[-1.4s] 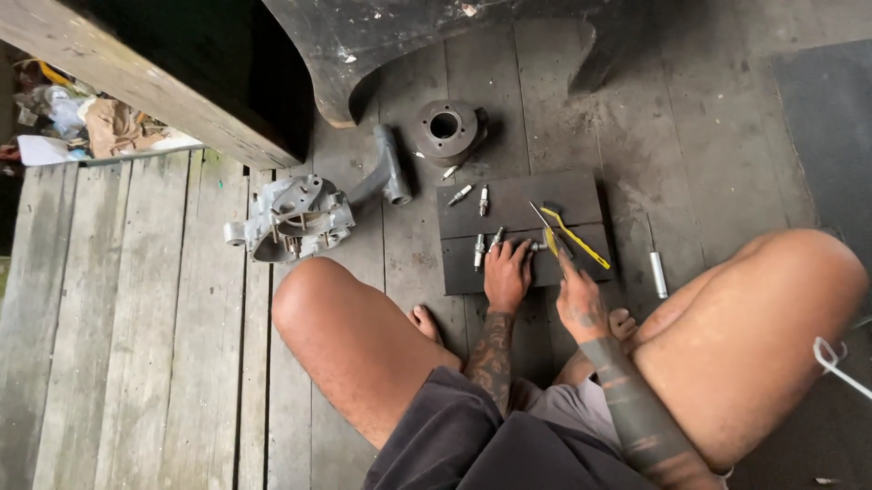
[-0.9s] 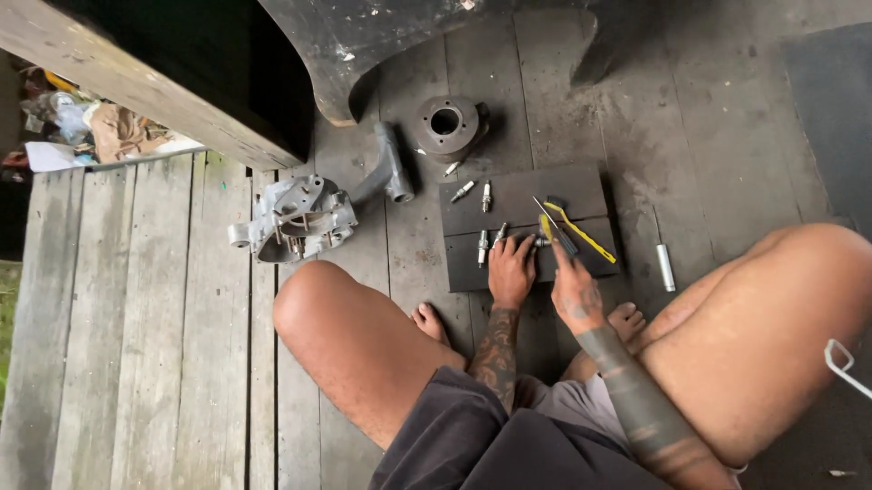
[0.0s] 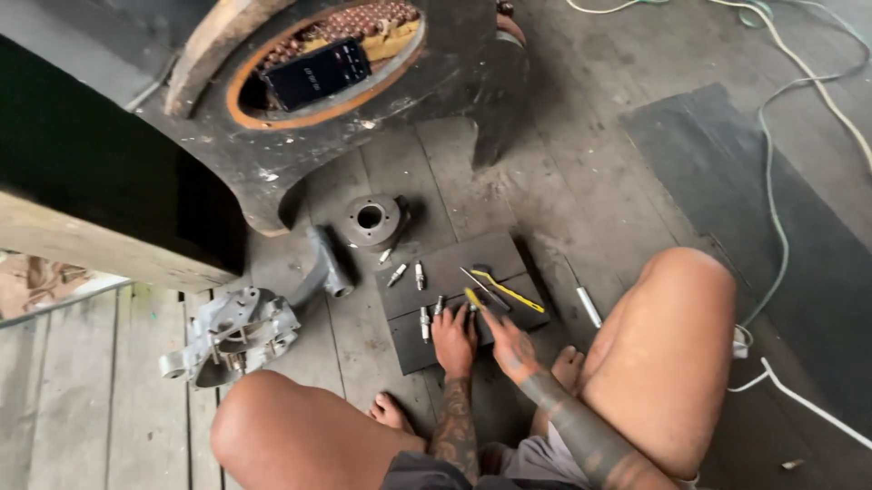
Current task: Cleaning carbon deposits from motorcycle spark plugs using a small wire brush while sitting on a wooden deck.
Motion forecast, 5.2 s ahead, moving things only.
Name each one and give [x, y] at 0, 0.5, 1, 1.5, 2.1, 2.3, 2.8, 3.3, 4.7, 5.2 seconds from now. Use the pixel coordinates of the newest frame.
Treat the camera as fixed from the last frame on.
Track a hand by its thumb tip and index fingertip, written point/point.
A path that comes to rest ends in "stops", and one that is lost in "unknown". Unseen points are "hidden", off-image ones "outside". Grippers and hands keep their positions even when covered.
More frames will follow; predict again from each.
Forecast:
small wire brush with yellow head: [478, 304] [493, 310] [502, 315] [499, 302] [499, 315] [486, 304] [486, 300] [495, 313] [483, 301] [492, 310]
spark plug: [470, 309] [476, 305] [480, 306] [491, 306] [486, 305] [481, 308] stops
left hand: [475, 315]/[469, 306] [475, 317]/[469, 299] [485, 315]/[477, 303] [493, 317]/[488, 305] [481, 319]/[477, 300] stops
right hand: [500, 340]/[485, 310] [519, 347]/[500, 313] [516, 353]/[517, 317] [525, 345]/[506, 310] [529, 351]/[518, 321] [517, 340]/[494, 309] [512, 339]/[495, 308] [521, 351]/[503, 320] [507, 337]/[489, 307] [516, 351]/[503, 321]

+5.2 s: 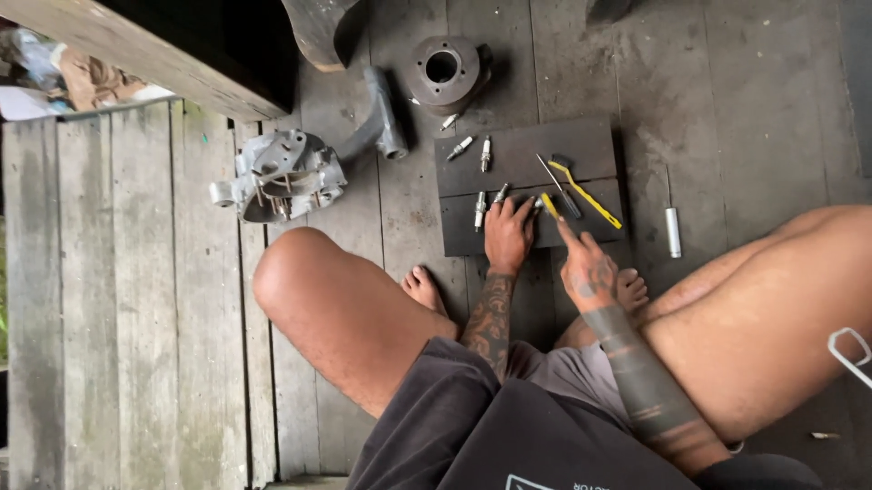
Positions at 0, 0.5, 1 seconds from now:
right hand: [567, 260]/[563, 226] [566, 252]/[557, 214] [563, 248]/[555, 210]

